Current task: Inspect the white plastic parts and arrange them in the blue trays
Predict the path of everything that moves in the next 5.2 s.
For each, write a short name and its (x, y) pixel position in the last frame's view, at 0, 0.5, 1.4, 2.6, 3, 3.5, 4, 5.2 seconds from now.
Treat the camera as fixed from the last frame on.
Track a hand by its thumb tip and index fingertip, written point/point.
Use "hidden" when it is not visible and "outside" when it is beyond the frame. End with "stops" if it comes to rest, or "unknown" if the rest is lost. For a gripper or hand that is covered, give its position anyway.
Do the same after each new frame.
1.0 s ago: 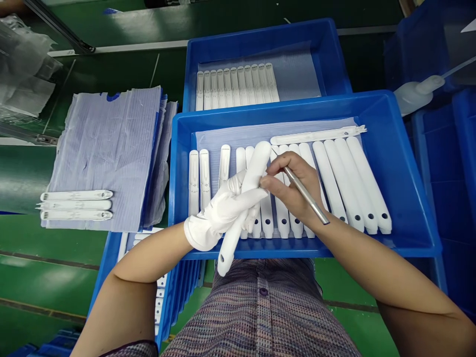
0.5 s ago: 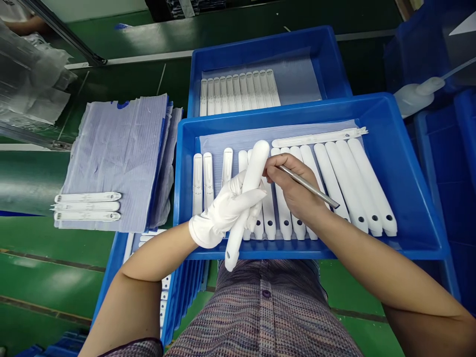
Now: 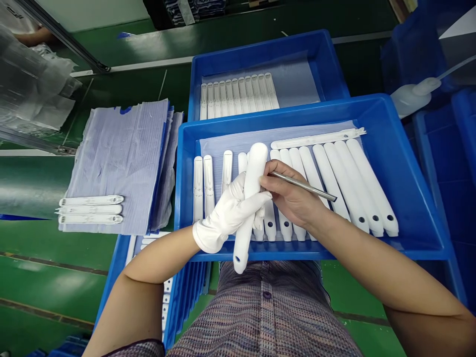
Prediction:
metal craft knife: (299, 184) (301, 186) (300, 186) (334, 175) (322, 190) (318, 196) (319, 195) (320, 181)
left hand: (272, 193)/(263, 192) (274, 193)/(266, 193) (274, 195)/(266, 192) (261, 186)/(262, 189) (262, 189)/(259, 195) stops
right hand: (255, 182)/(265, 178) (258, 183)/(267, 181) (257, 183)/(266, 182) (303, 149)/(299, 157) (277, 174)/(286, 183) (270, 183)/(280, 186) (274, 180)/(282, 186) (289, 161)/(288, 180)

